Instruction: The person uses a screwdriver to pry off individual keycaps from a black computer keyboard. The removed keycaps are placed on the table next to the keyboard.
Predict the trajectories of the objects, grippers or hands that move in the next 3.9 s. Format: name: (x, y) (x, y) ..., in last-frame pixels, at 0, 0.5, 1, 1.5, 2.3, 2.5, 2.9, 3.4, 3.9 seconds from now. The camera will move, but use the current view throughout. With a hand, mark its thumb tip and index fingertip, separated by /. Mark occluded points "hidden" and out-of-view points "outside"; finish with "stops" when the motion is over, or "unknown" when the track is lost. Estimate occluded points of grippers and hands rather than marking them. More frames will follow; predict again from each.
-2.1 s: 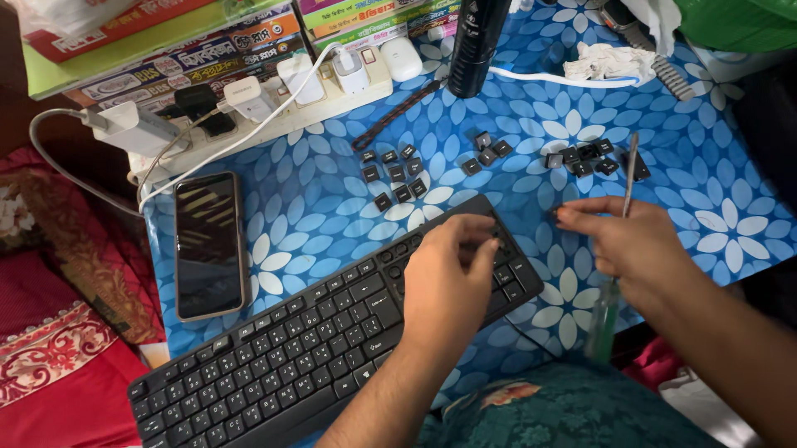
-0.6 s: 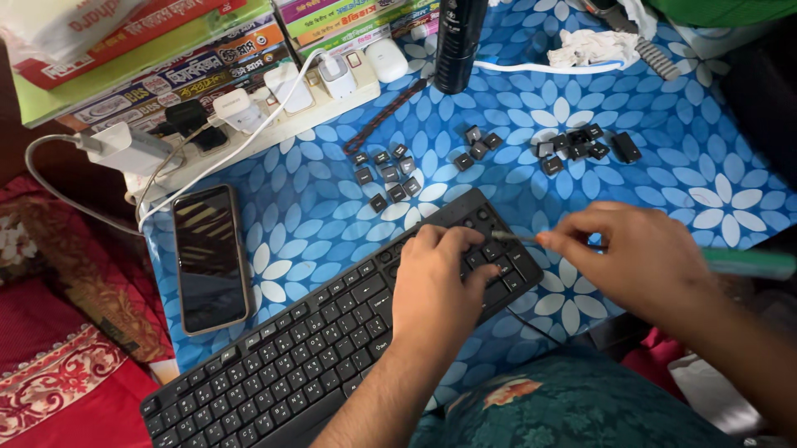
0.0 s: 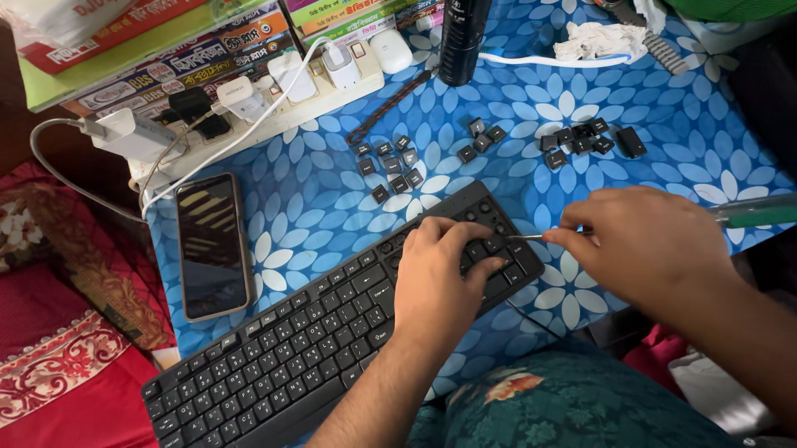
green-handled screwdriver: (660, 224) (645, 259) (599, 280) (599, 262) (684, 223) (680, 211) (680, 217) (651, 245) (649, 229)
small black keycap: hidden hidden hidden (521, 228) (623, 180) (614, 171) (622, 168) stops
left hand: (499, 264)/(484, 236) (502, 259)/(487, 236) (496, 256)/(484, 241) (525, 233)/(515, 225) (509, 241)/(507, 230) (509, 244)/(506, 234) (507, 276)/(493, 244) (489, 295)/(476, 249) (483, 280)/(465, 253)
right hand: (551, 240)/(575, 238) (524, 245)/(551, 265) (519, 250)/(536, 281) (534, 238)/(538, 235) (635, 188)/(633, 185) (635, 178)/(633, 174) (642, 163)/(656, 176) (535, 261)/(551, 254) (532, 250)/(546, 233)

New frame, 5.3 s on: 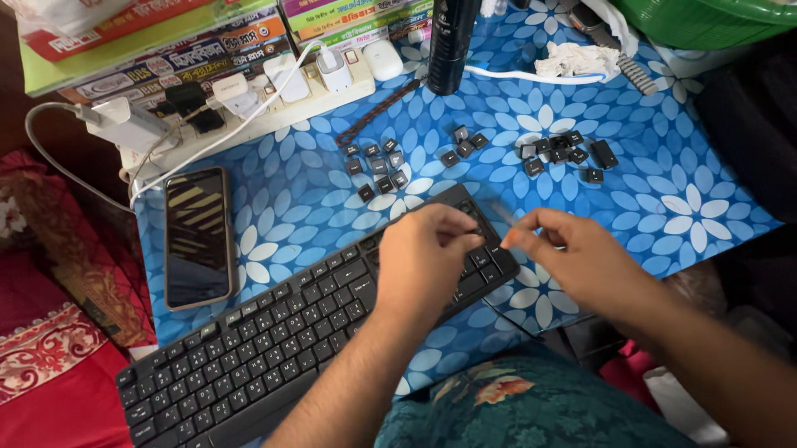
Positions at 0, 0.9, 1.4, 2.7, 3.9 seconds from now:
green-handled screwdriver: (573, 271) (623, 237) (631, 231) hidden (575, 254)
small black keycap: (474, 231) (573, 190) (572, 169) stops
left hand: (476, 241)/(466, 228) (485, 243)/(482, 229) (469, 253)/(462, 233) (462, 280)/(440, 241) (447, 265)/(432, 245)
right hand: (514, 238)/(513, 250) (581, 195)/(580, 199) (593, 195)/(591, 192) (543, 216)/(525, 227) (474, 257)/(501, 262)

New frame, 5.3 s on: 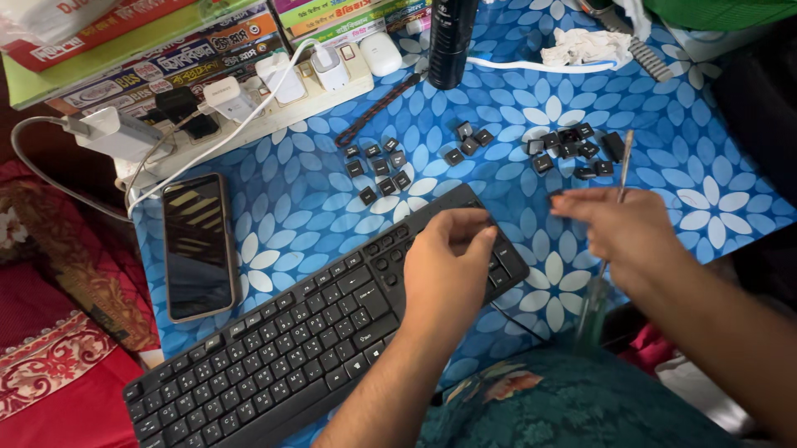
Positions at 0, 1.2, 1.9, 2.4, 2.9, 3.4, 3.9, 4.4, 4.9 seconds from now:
green-handled screwdriver: (609, 243) (655, 251) (664, 241) (666, 213) (669, 228) (664, 228) (665, 271) (641, 278) (618, 284)
small black keycap: (555, 197) (558, 179) stops
long black keycap: (511, 263) (511, 263) (511, 263) (511, 263) (511, 263) (511, 263) (511, 263) (511, 263) (524, 254)
left hand: (489, 234)/(482, 223) (485, 299)/(462, 251) (515, 287)/(495, 244) (515, 283)/(488, 245) (517, 282)/(490, 244) (518, 279)/(486, 241) (520, 280)/(490, 242) (521, 271)/(486, 239) (543, 274)/(508, 238)
right hand: (558, 203)/(559, 200) (542, 247)/(554, 249) (575, 257)/(574, 257) (559, 248)/(545, 246) (557, 252)/(555, 245) (560, 264)/(555, 260) (550, 262)/(551, 272) (542, 259)/(545, 278) (537, 258)/(543, 270)

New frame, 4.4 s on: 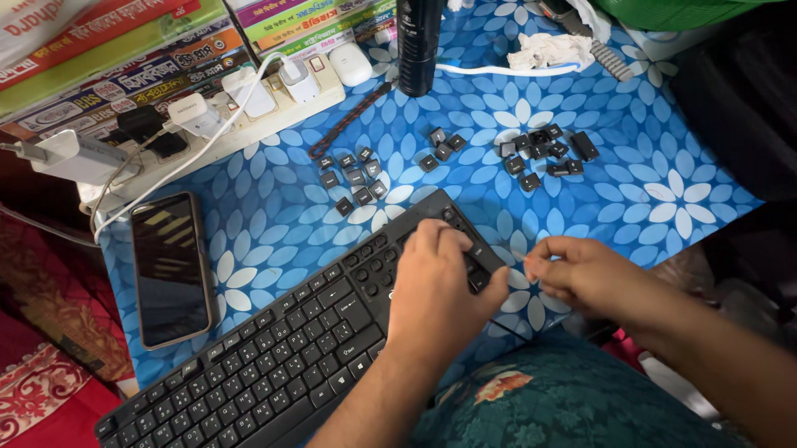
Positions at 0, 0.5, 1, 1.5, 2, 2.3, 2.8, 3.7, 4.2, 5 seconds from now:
green-handled screwdriver: (617, 274) (596, 282) (686, 233) (688, 293) (628, 260) (621, 242) (600, 283) (590, 277) (584, 274) (645, 246)
long black keycap: (489, 261) (504, 258) (616, 188) (615, 173) stops
small black keycap: hidden hidden hidden hidden hidden hidden hidden hidden (475, 247) (588, 190)
left hand: (502, 274)/(465, 245) (523, 276)/(486, 243) (468, 280)/(450, 261) (477, 301)/(453, 263) (477, 283)/(461, 258) (480, 285)/(464, 257) (480, 277)/(463, 256) (482, 287)/(464, 251) (475, 256)/(462, 249) (504, 260)/(500, 243)
right hand: (522, 261)/(526, 280) (517, 260)/(524, 271) (632, 194)/(634, 197) (607, 192)/(610, 187) (517, 266)/(520, 260) (505, 266)/(513, 262) (513, 267)/(517, 275) (514, 259)/(517, 270) (511, 257)/(510, 262) (598, 191)/(596, 199)

